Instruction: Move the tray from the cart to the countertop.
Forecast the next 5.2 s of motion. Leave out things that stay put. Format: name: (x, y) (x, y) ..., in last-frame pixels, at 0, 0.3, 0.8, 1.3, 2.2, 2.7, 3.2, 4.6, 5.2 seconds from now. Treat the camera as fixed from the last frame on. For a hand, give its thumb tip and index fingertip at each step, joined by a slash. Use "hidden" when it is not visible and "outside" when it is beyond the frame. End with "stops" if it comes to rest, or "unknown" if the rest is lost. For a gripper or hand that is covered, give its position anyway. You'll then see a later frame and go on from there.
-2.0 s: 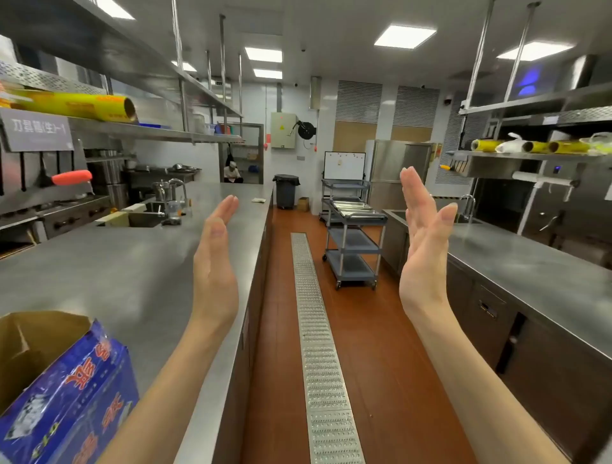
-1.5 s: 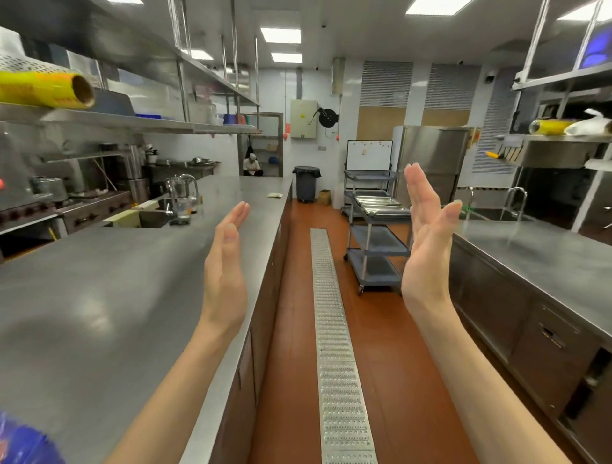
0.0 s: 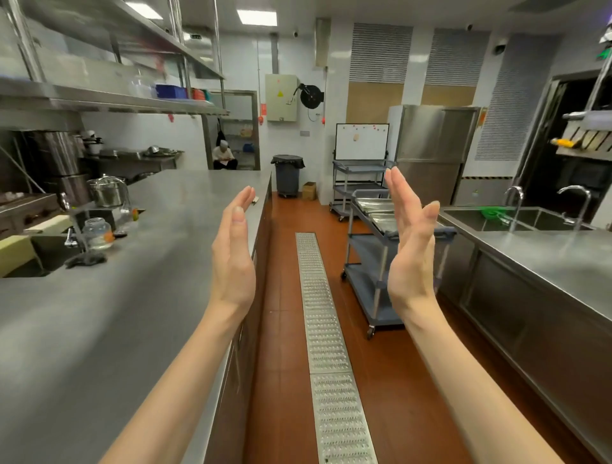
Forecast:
left hand: (235, 211)/(249, 189) (262, 172)/(269, 159) (270, 163)/(273, 157) (264, 151)/(267, 147) (280, 146)/(282, 144) unknown
right hand: (429, 206)/(395, 175) (381, 164)/(362, 148) (342, 158)/(333, 149) (318, 147)/(312, 141) (318, 142)/(314, 139) unknown

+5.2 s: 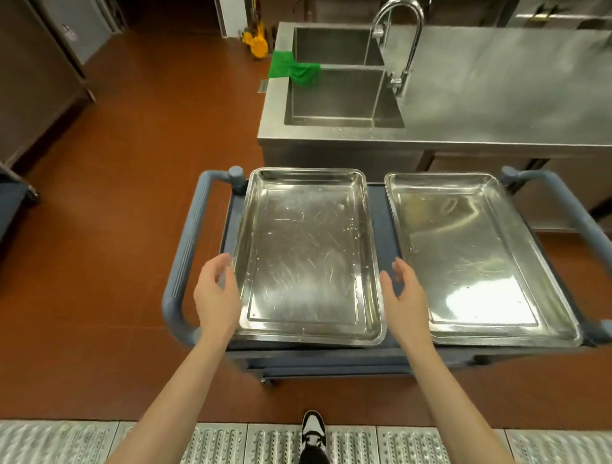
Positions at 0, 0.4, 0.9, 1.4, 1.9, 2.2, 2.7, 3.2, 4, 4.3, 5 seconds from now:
stainless steel rectangular tray: (308, 254) (308, 254) (308, 255) (308, 256) (306, 237) (294, 236) (199, 255) outside hidden hidden hidden
left hand: (228, 268)/(228, 254) (231, 293)/(233, 286) (234, 296)/(229, 285) (240, 291)/(236, 294) (227, 281)/(223, 287) (197, 286)/(197, 306) (26, 370)/(57, 398) outside unknown
right hand: (384, 273)/(396, 257) (373, 299)/(379, 288) (382, 299)/(383, 290) (377, 295)/(390, 294) (385, 270)/(390, 286) (399, 260)/(399, 295) (328, 252)/(340, 289) (103, 342)/(139, 374) unknown

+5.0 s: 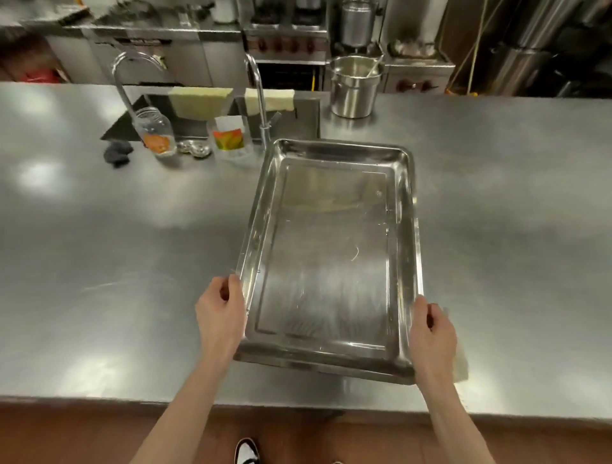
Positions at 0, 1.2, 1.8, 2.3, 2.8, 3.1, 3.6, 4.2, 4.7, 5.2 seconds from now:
stainless steel rectangular tray: (331, 254) (213, 291) (216, 294) (212, 297) (184, 304) (184, 304) (184, 304) hidden hidden hidden
left hand: (235, 277)/(236, 301) (141, 328)/(148, 337) (143, 329)/(150, 338) (133, 320)/(136, 323) (27, 284)/(52, 262) outside unknown
right hand: (421, 298)/(414, 326) (277, 317)/(281, 337) (275, 325)/(277, 343) (280, 321)/(284, 330) (241, 252)/(238, 230) (106, 217)/(93, 189) outside unknown

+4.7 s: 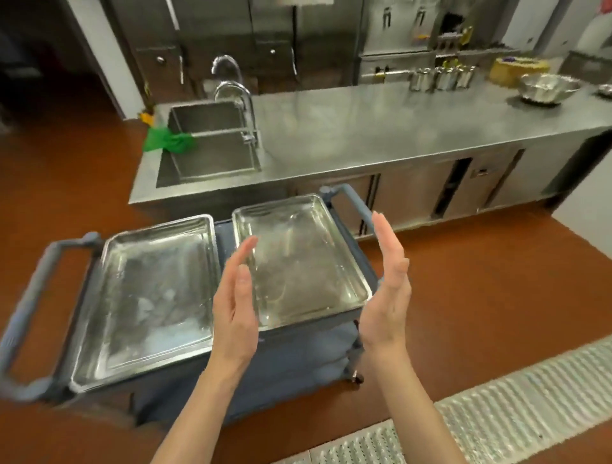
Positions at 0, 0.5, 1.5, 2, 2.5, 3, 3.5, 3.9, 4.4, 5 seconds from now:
stainless steel rectangular tray: (153, 298) (153, 298) (151, 295) (152, 298) (145, 294) (152, 264) (230, 249) (305, 272) (426, 350) outside
left hand: (243, 264)/(252, 237) (102, 288)/(109, 262) (83, 348)/(79, 336) (80, 357)/(76, 345) (79, 332)/(65, 337) (76, 292)/(74, 298) (151, 264)/(153, 267) (219, 273)/(221, 275) (324, 320)/(323, 319) (497, 386)/(493, 388)
right hand: (401, 253)/(377, 220) (241, 232)/(229, 211) (205, 307)/(216, 292) (217, 313)/(219, 305) (209, 298)/(217, 299) (223, 270)/(221, 295) (300, 274)/(296, 303) (381, 326)/(370, 355) outside outside

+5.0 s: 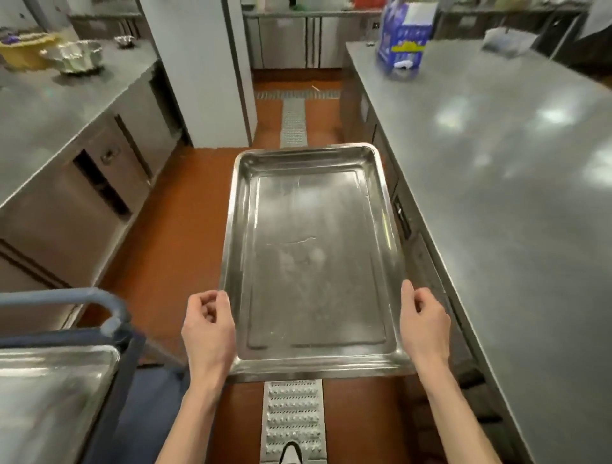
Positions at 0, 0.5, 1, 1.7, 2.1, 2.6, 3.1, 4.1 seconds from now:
stainless steel rectangular tray: (312, 258) (428, 256) outside outside outside outside outside outside
left hand: (221, 292)/(222, 295) (333, 248)/(334, 249) (462, 294)/(463, 295) outside outside outside outside outside
right hand: (409, 281)/(408, 314) (526, 333)/(503, 360) outside outside outside outside outside outside

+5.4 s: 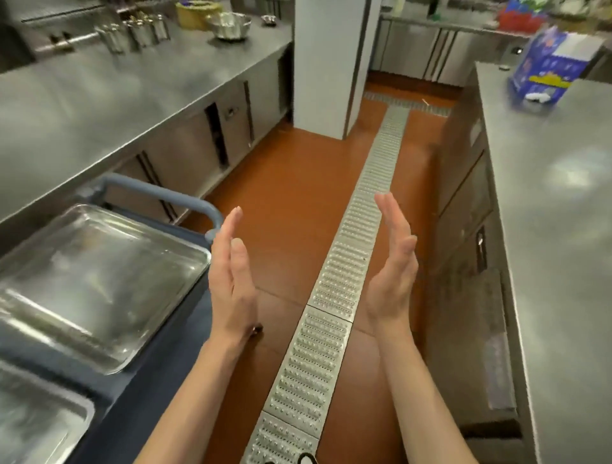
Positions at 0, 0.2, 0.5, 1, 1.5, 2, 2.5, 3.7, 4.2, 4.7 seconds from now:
stainless steel rectangular tray: (33, 421) (33, 421) (33, 421) (33, 421) (33, 421) outside outside (28, 330) (224, 270) (359, 268)
left hand: (234, 240)/(237, 213) (146, 256)/(143, 229) (32, 324)/(17, 296) outside outside outside outside outside (129, 316)/(123, 309) (283, 286)/(272, 276)
right hand: (410, 231)/(381, 197) (302, 208)/(275, 181) (178, 220)/(150, 205) outside outside outside/(1, 388) (34, 407)/(57, 404) (158, 296)/(172, 322) (316, 283)/(319, 313) (458, 314)/(455, 346)

